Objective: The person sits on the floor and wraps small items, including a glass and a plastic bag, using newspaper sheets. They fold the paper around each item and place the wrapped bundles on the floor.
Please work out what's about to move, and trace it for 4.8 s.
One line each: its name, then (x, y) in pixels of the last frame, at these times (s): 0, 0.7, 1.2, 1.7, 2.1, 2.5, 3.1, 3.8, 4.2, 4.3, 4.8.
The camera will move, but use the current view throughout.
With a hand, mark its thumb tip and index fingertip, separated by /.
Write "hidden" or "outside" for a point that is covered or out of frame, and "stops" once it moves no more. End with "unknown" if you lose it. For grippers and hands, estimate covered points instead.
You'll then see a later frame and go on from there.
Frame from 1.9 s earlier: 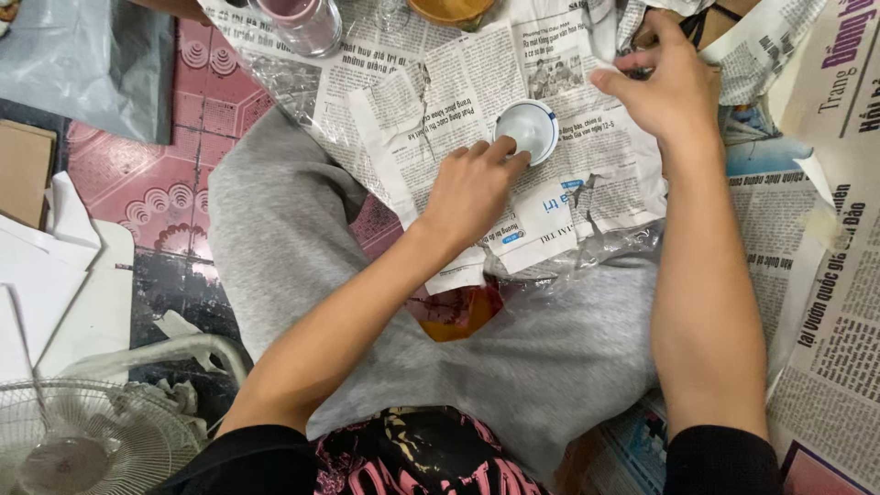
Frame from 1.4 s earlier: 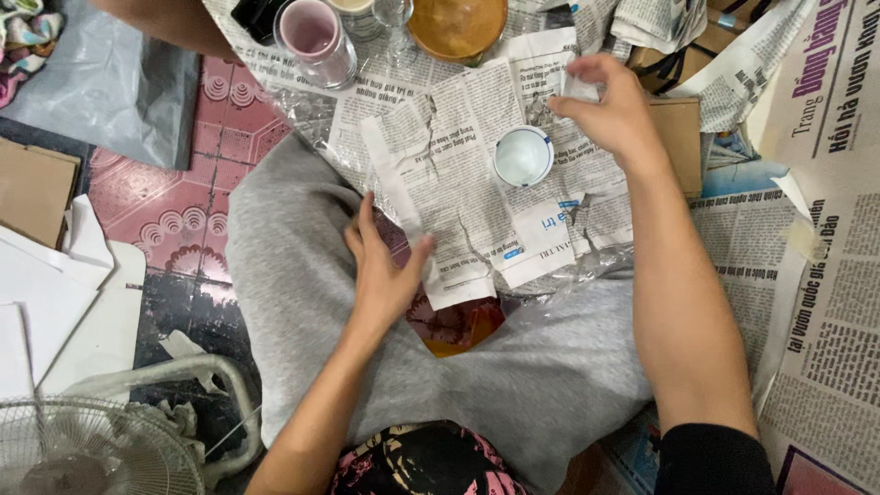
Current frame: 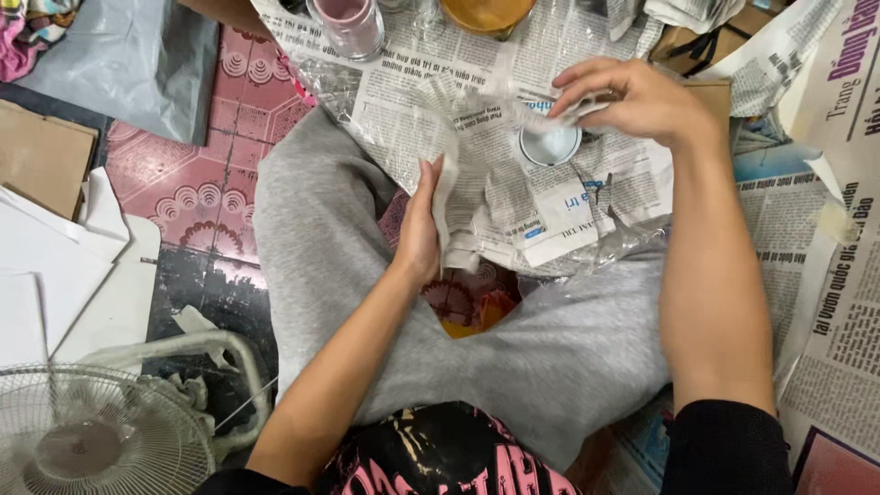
torn newspaper sheet with blue lettering: (529, 172) (541, 172) (531, 161) (510, 155) (509, 169) (507, 169) (514, 177) (526, 179) (508, 188) (501, 186) (491, 188)
left hand: (426, 162)/(450, 149) (532, 135)/(520, 146) (511, 131)/(472, 90) (482, 128)/(488, 107) (485, 139)/(495, 110) (483, 138)/(490, 111) (497, 143)/(499, 116) (487, 163)/(501, 141) (487, 173)/(496, 123) (485, 178)/(498, 126) (448, 219)/(503, 138)
right hand: (573, 126)/(557, 108) (558, 137)/(547, 122) (532, 133)/(542, 117) (502, 130)/(502, 66) (508, 140)/(487, 109) (504, 138)/(511, 100) (530, 157)/(535, 132) (546, 118)/(537, 127) (528, 178)/(503, 151) (538, 190)/(506, 158) (527, 215)/(507, 157)

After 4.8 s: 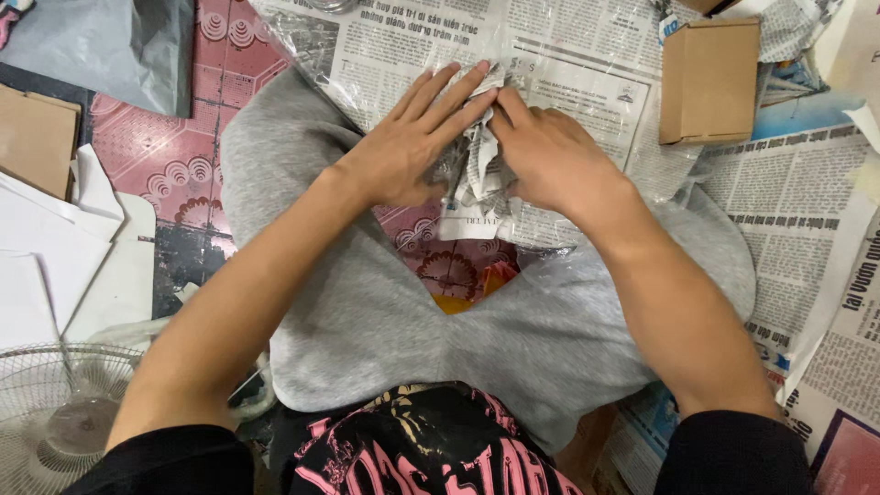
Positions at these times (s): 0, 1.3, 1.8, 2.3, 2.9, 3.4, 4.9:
torn newspaper sheet with blue lettering: (477, 154) (508, 112) (505, 111) (517, 113) (538, 113) (515, 120) (488, 60)
left hand: (436, 187)/(492, 91) (485, 138)/(494, 99) (499, 152)/(495, 118) (506, 167)/(507, 112) (493, 150)/(506, 130) (518, 129)/(514, 102) (472, 54)/(507, 19)
right hand: (523, 178)/(499, 113) (540, 143)/(517, 113) (498, 137)/(519, 107) (520, 114)/(525, 87) (550, 137)/(540, 92) (535, 176)/(525, 101) (506, 118)/(488, 95)

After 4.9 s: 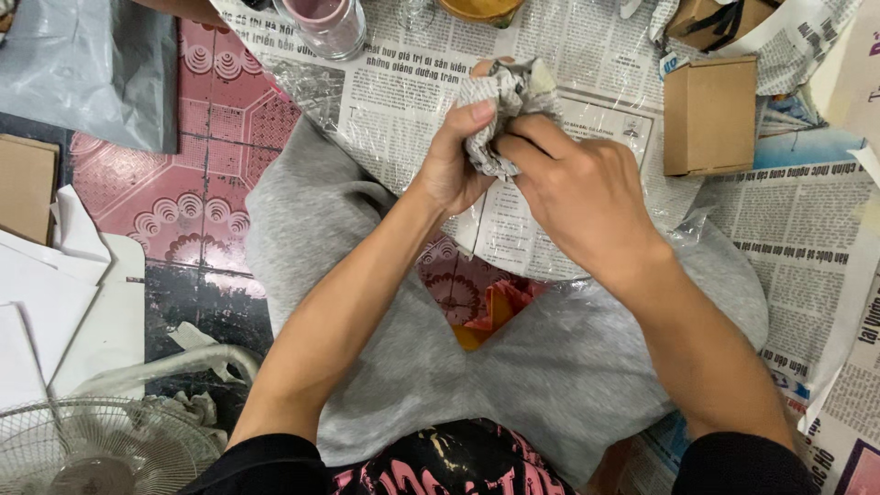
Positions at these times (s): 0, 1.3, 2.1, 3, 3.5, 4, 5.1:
torn newspaper sheet with blue lettering: (502, 110) (517, 125) (511, 142) (573, 47) hidden hidden hidden
left hand: (486, 105)/(517, 63) (504, 130)/(509, 91) (487, 146)/(512, 107) (527, 48)/(529, 6) (562, 78)/(566, 60) (549, 104)/(553, 84) (470, 221)/(472, 233)
right hand: (523, 168)/(504, 147) (545, 179)/(513, 162) (534, 184)/(519, 179) (575, 98)/(582, 71) outside unknown

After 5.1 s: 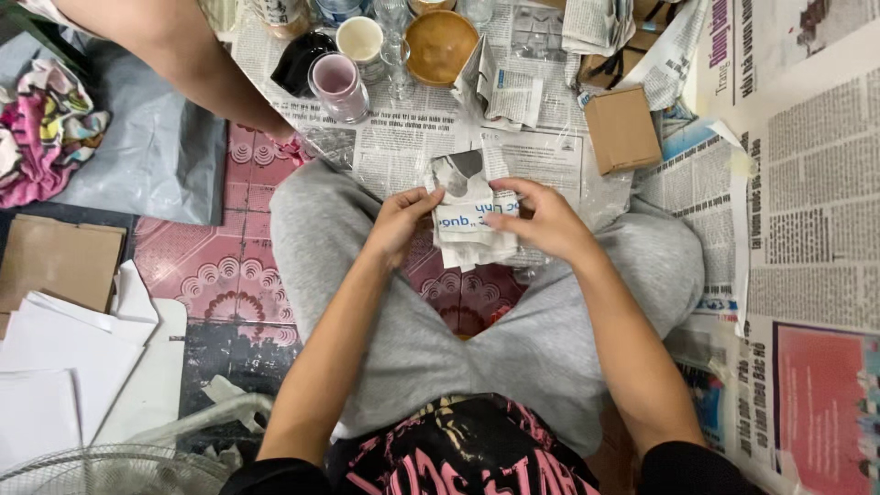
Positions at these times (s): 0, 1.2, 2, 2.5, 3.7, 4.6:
newspaper sheet with photo and blue headline: (470, 206) (453, 221) (477, 201) (502, 186) (485, 188) (486, 189)
left hand: (440, 191)/(444, 203) (437, 204)/(449, 202) (443, 200)/(445, 188) (439, 228)/(420, 177) (453, 246)/(440, 200) (430, 217)/(429, 209)
right hand: (490, 223)/(493, 185) (460, 267)/(478, 209) (528, 202)/(526, 193) (527, 196)/(531, 183) (518, 212)/(525, 186) (511, 209)/(527, 175)

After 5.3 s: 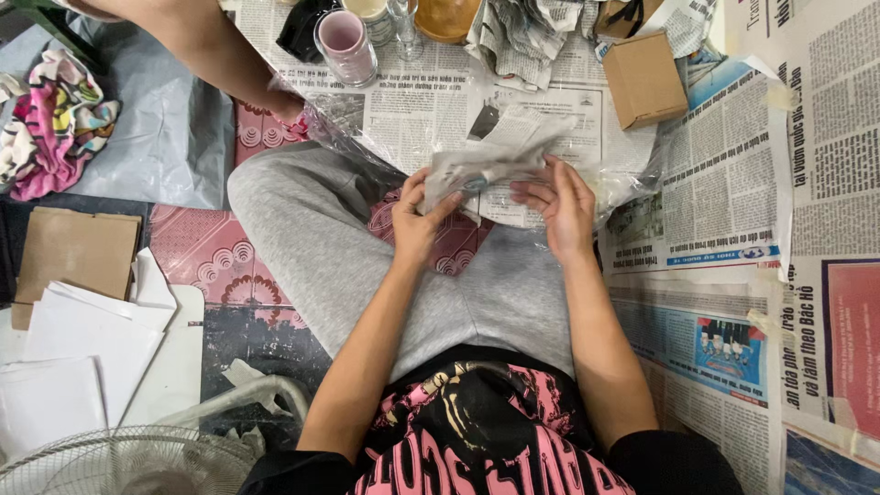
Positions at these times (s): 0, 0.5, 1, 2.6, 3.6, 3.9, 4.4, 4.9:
newspaper sheet with photo and blue headline: (498, 162) (514, 151) (471, 148) (513, 174) (500, 168) (490, 174) (487, 175) (490, 164)
small clear glass: (406, 28) (406, 28) (406, 28) (406, 28) (406, 28) (517, 129) (581, 180) (561, 190)
left hand: (458, 200)/(451, 189) (468, 212)/(464, 206) (399, 184)/(424, 174) (451, 210)/(439, 196) (461, 219)/(454, 210) (441, 196)/(438, 189) (435, 207)/(375, 196) (562, 217)/(543, 169)
right hand: (560, 166)/(540, 157) (549, 170)/(532, 166) (537, 181)/(534, 168) (602, 191)/(654, 155) (411, 34)/(427, 24) (517, 119)/(523, 96) (571, 157)/(571, 155) (564, 161)/(567, 158)

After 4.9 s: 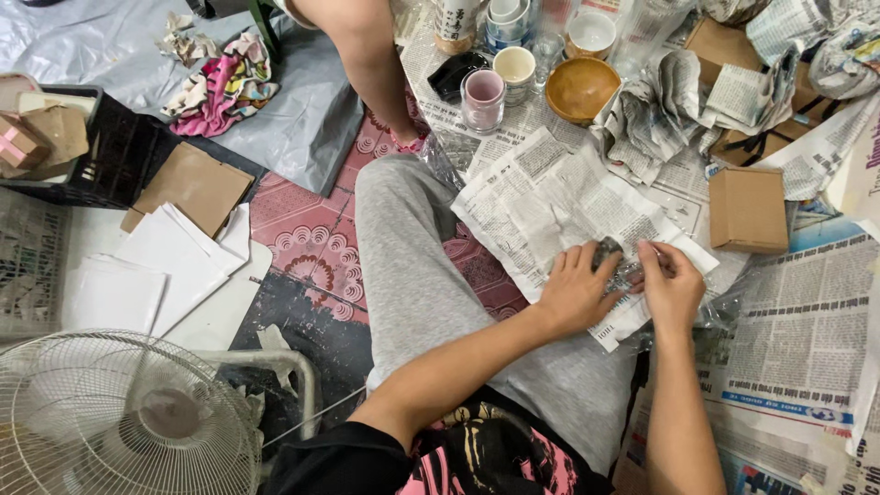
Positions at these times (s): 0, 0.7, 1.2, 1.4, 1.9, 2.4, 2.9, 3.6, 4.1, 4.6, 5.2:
newspaper sheet with photo and blue headline: (571, 227) (575, 225) (584, 224) (583, 224) (574, 222) (580, 221) (568, 231) (564, 221) (551, 222) (541, 225) (546, 234)
left hand: (623, 298)/(619, 248) (622, 298)/(622, 254) (632, 304)/(628, 261) (636, 319)/(636, 270) (619, 304)/(626, 268) (607, 280)/(608, 257) (577, 275)/(557, 233) (560, 261)/(563, 253) (535, 257)/(549, 245) (530, 252)/(544, 242) (548, 257)/(544, 260)
right hand: (641, 248)/(644, 247) (687, 275)/(720, 261) (655, 284)/(665, 279) (657, 281)/(660, 272) (654, 279)/(669, 252) (644, 264)/(670, 256) (613, 263)/(621, 248) (584, 264)/(586, 253) (576, 269)/(584, 242) (557, 263)/(561, 254) (560, 272)/(567, 256)

